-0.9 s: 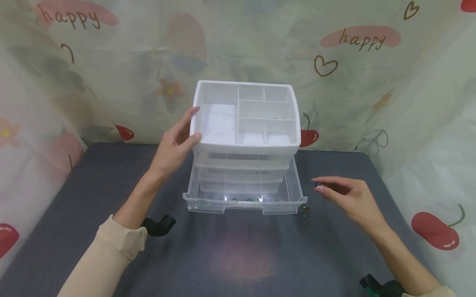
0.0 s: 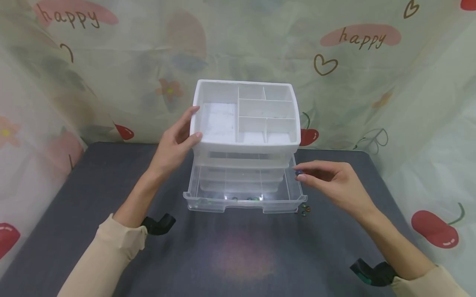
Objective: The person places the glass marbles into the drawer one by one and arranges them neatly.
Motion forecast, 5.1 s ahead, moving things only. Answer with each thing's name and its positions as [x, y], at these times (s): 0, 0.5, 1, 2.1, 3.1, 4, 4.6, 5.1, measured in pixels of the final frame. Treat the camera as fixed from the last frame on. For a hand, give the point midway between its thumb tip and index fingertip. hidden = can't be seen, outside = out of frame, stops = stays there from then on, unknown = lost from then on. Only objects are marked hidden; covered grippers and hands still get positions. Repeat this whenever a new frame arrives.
blue glass marble: [298, 173] [282, 170] [261, 172] [237, 182] [236, 192] [242, 199] stops
right hand: [295, 174] [279, 172] [260, 175] [237, 184] [238, 186] [257, 168] [284, 170] [302, 174]

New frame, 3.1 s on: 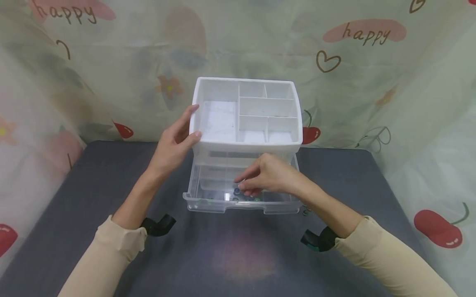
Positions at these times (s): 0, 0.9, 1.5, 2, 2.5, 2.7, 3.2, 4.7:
blue glass marble: [237, 191] [244, 199] stops
right hand: [239, 186] [258, 168] [285, 169] [304, 174] [313, 182] [312, 186] [310, 195] [306, 206]

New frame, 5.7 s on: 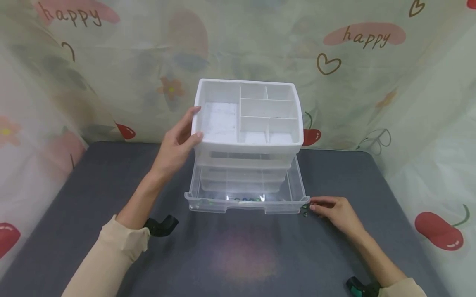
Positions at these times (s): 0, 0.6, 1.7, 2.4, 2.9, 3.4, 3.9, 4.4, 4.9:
reddish-brown glass marble: [311, 205] [315, 192] [316, 175] [307, 171] [294, 164] [272, 165] [252, 167] [238, 170] [235, 177]
right hand: [306, 202] [310, 189] [312, 175] [306, 170] [292, 164] [271, 165] [252, 168] [237, 171] [235, 179]

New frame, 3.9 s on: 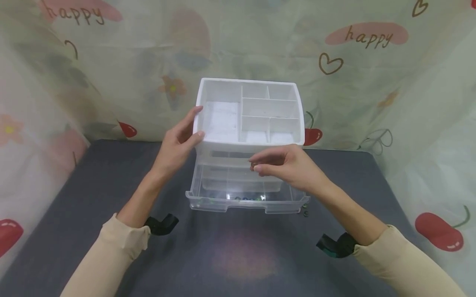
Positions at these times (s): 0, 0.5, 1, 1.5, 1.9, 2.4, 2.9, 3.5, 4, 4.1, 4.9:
reddish-brown glass marble: [253, 166] [239, 169] [236, 176] [227, 190] hidden hidden hidden hidden hidden hidden hidden
right hand: [253, 167] [238, 170] [236, 178] [236, 179] [237, 174] [251, 168] [277, 163] [305, 166] [310, 175] [310, 178] [307, 202]

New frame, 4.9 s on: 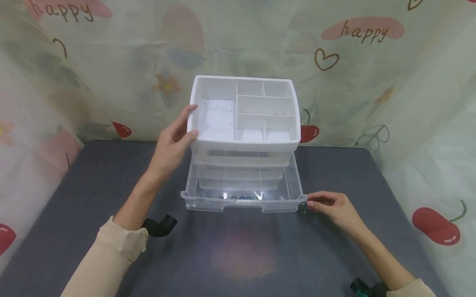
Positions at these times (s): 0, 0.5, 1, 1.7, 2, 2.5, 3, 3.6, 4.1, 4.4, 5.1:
clear greenish glass marble: [304, 211] [304, 211] [304, 210] [303, 208] [304, 206] [308, 201] [312, 191] [312, 175] [309, 168] [304, 166] [269, 160]
right hand: [304, 199] [304, 203] [302, 208] [300, 208] [301, 206] [305, 199] [307, 188] [307, 173] [304, 167] [299, 165] [267, 162]

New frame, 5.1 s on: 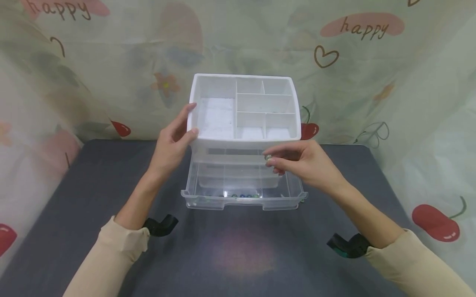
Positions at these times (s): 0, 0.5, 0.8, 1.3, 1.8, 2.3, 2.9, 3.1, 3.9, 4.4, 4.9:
clear greenish glass marble: [268, 158] [244, 160] [235, 161] [232, 171] [230, 172] [220, 179] [220, 179] [220, 179] hidden hidden hidden
right hand: [267, 161] [246, 163] [238, 164] [234, 174] [233, 174] [233, 175] [236, 169] [242, 167] [281, 159] [299, 165] [307, 172]

